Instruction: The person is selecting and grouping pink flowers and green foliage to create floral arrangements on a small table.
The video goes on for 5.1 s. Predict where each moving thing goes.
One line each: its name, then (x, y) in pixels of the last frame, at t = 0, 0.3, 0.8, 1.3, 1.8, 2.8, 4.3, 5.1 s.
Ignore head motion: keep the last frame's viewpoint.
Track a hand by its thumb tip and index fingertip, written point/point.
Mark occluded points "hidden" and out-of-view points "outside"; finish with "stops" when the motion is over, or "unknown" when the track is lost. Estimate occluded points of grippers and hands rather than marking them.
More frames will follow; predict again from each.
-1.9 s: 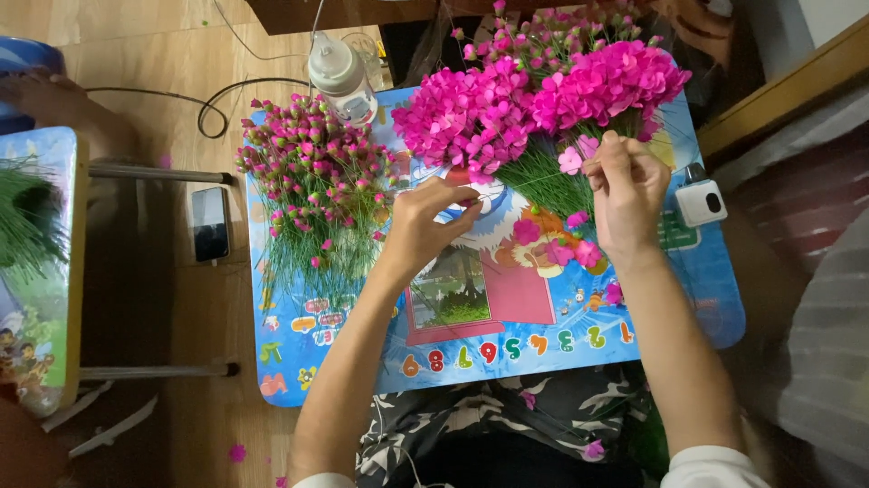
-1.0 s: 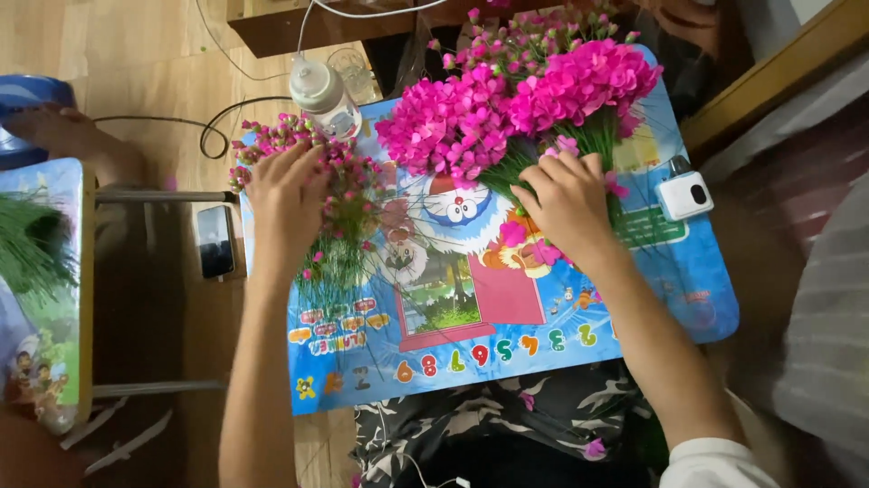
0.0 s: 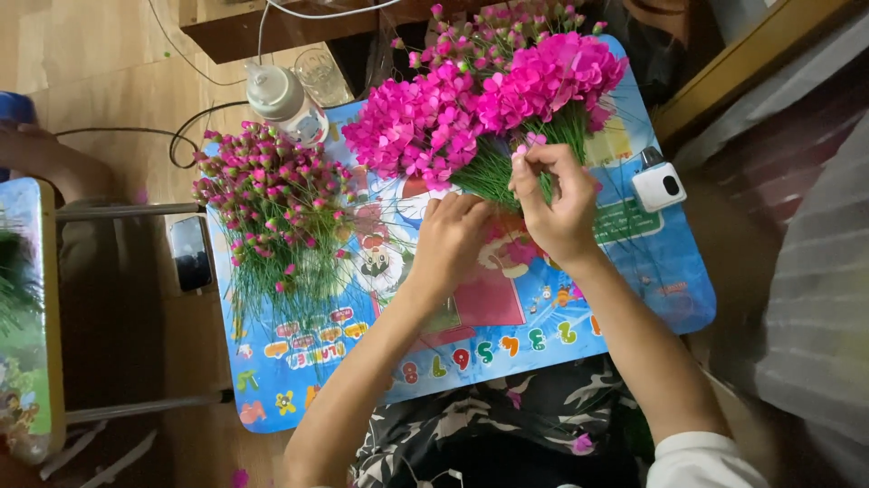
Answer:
thin green stem with pink flower: (559, 125) (538, 156) (539, 172) (481, 244) (363, 213) (449, 181) (497, 180) (497, 183)
left hand: (493, 212)/(495, 207) (467, 220)/(468, 208) (443, 208)/(439, 198) (445, 217)/(444, 206) (418, 206)/(411, 197) (400, 196)/(398, 185) (430, 235)/(435, 230) (427, 230)/(427, 219)
right hand: (519, 158)/(519, 163) (489, 178)/(493, 179) (480, 187)/(486, 183) (450, 220)/(443, 211) (473, 200)/(460, 203) (543, 141)/(552, 189) (597, 119)/(589, 182) (601, 116)/(594, 178)

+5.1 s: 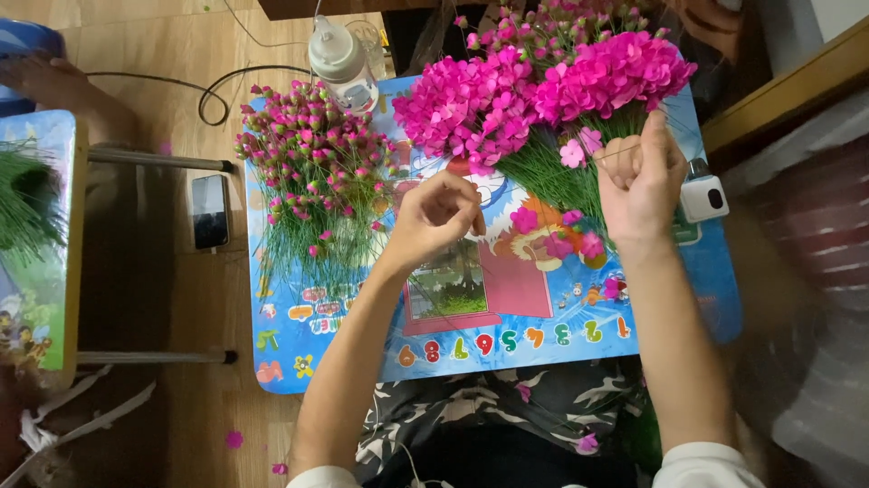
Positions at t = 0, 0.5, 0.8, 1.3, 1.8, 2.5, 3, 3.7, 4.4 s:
thin green stem with pink flower: (550, 174) (541, 171) (419, 176) hidden hidden hidden hidden hidden hidden
thin green stem with pink flower: hidden hidden hidden hidden (658, 133) (608, 173) (572, 192) (478, 223) (472, 211)
left hand: (472, 213)/(474, 201) (461, 207)/(456, 200) (346, 184)/(350, 174) (362, 174)/(378, 179) (563, 237)/(561, 226) (499, 201)/(496, 186) (484, 200)/(479, 189) (482, 214)/(483, 204) (451, 206)/(449, 196)
right hand: (667, 118)/(647, 180) (655, 124)/(633, 183) (559, 146)/(565, 176) (533, 156)/(542, 160) (637, 140)/(631, 142) (590, 171)/(581, 170) (557, 187)/(551, 185) (500, 202)/(495, 176) (510, 215)/(504, 213)

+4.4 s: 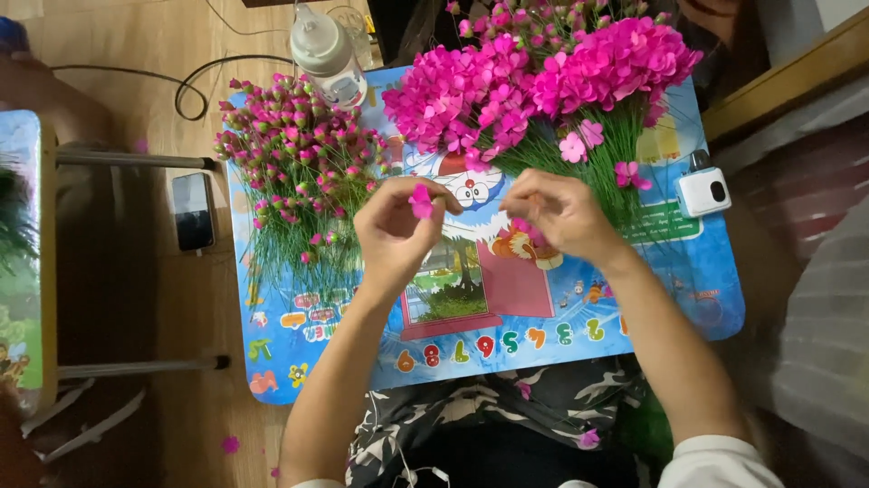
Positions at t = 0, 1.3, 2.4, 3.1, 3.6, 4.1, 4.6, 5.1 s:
thin green stem with pink flower: (468, 206) (517, 165) (520, 177) (530, 175) (312, 228) hidden hidden hidden
thin green stem with pink flower: hidden hidden hidden hidden hidden hidden (664, 213) (567, 209)
left hand: (447, 202)/(445, 192) (442, 189)/(455, 179) (466, 214)/(462, 219) (460, 206)/(461, 197) (292, 204)/(287, 185) (571, 223)/(570, 220) (581, 216)/(575, 216) (461, 184)/(472, 178)
right hand: (507, 208)/(501, 206) (590, 135)/(604, 169) (598, 127)/(606, 155) (610, 131)/(621, 149) (583, 232)/(586, 214) (592, 209)/(597, 213) (646, 210)/(650, 217) (570, 224)/(577, 221)

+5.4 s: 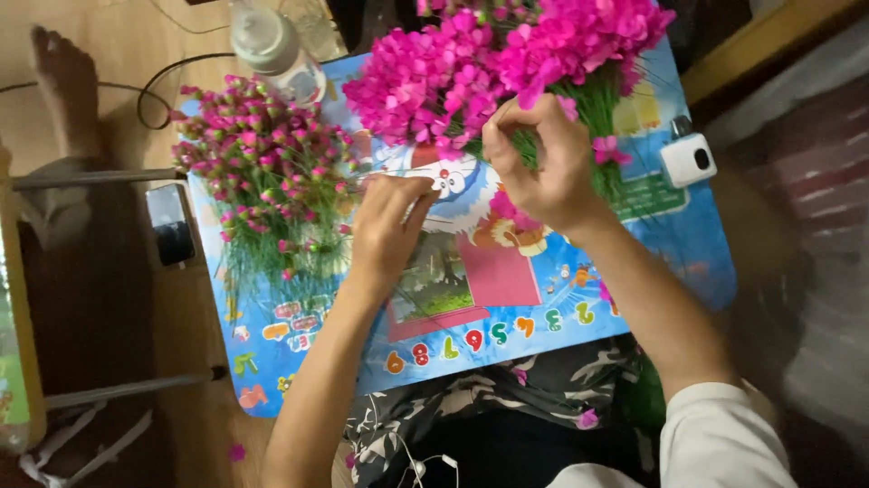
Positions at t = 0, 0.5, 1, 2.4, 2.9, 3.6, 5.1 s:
thin green stem with pink flower: (513, 111) (529, 156) (514, 167) (389, 180) (460, 143) (484, 154) (485, 163)
left hand: (433, 189)/(433, 180) (435, 188)/(421, 185) (435, 191)/(417, 187) (354, 185)/(352, 175) (392, 191)/(381, 173) (421, 213)/(414, 198) (430, 225)/(434, 229)
right hand: (484, 125)/(492, 132) (507, 163)/(497, 164) (489, 170)/(483, 172) (470, 163)/(469, 151) (529, 100)/(533, 106) (561, 76)/(576, 109) (554, 80)/(565, 112)

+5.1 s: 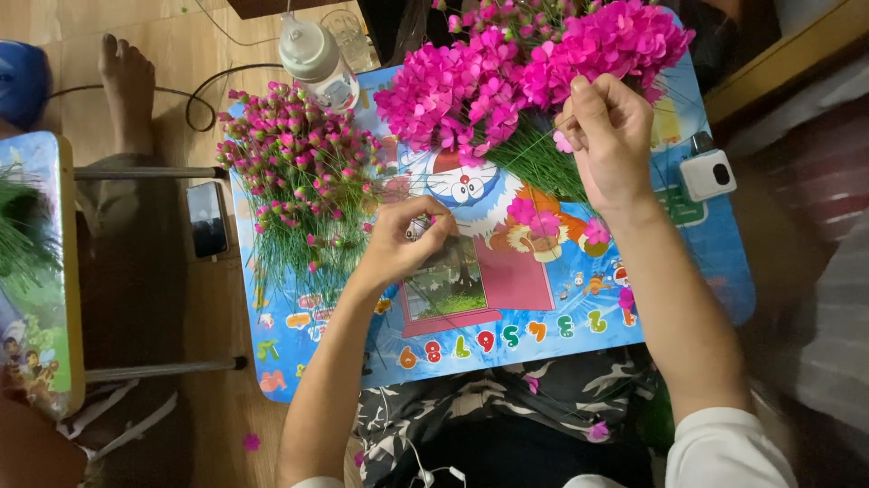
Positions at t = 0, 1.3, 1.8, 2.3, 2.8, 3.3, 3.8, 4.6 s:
thin green stem with pink flower: (505, 168) (507, 171) (498, 161) (500, 145) (480, 147) (329, 162) hidden hidden
left hand: (449, 225)/(453, 229) (444, 238)/(461, 239) (442, 215)/(441, 223) (431, 195)/(435, 183) (397, 179)/(404, 164) (279, 138)/(278, 119) (337, 250)/(335, 237) (256, 189)/(230, 173)
right hand: (575, 91)/(584, 121) (568, 93)/(577, 123) (571, 91)/(578, 122) (584, 82)/(590, 119) (560, 104)/(570, 137) (424, 229)/(451, 244) (412, 247)/(407, 193) (405, 241)/(417, 211)

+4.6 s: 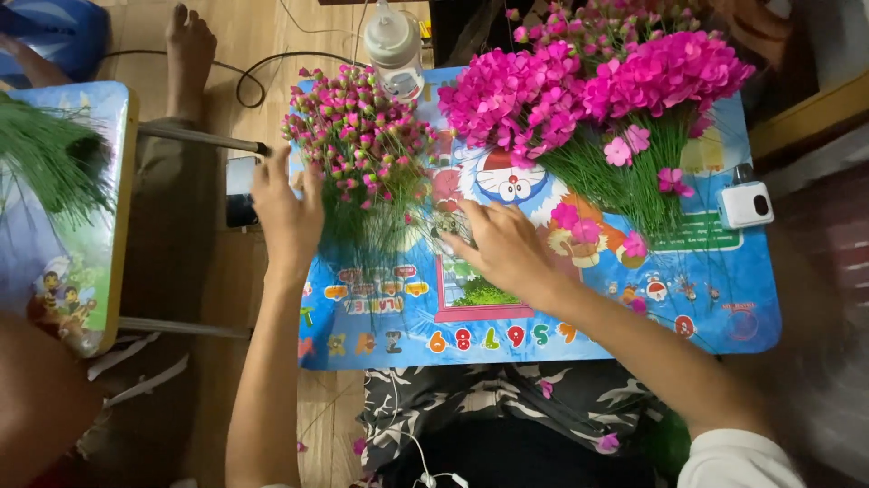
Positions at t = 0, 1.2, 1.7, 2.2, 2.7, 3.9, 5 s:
bunch of pink buds on green stems: (361, 155) (371, 155) (370, 157) (384, 152) (380, 157) (383, 151) (396, 160)
left hand: (310, 165)/(289, 146) (358, 207)/(347, 198) (385, 195)/(365, 187) (254, 241)/(254, 237) (281, 189)/(286, 163) (395, 285)/(399, 270) (410, 241)/(381, 226)
right hand: (444, 234)/(457, 207) (400, 229)/(436, 150) (403, 230)/(431, 145) (401, 228)/(431, 141) (400, 230)/(427, 145) (402, 224)/(428, 142) (483, 194)/(481, 196)

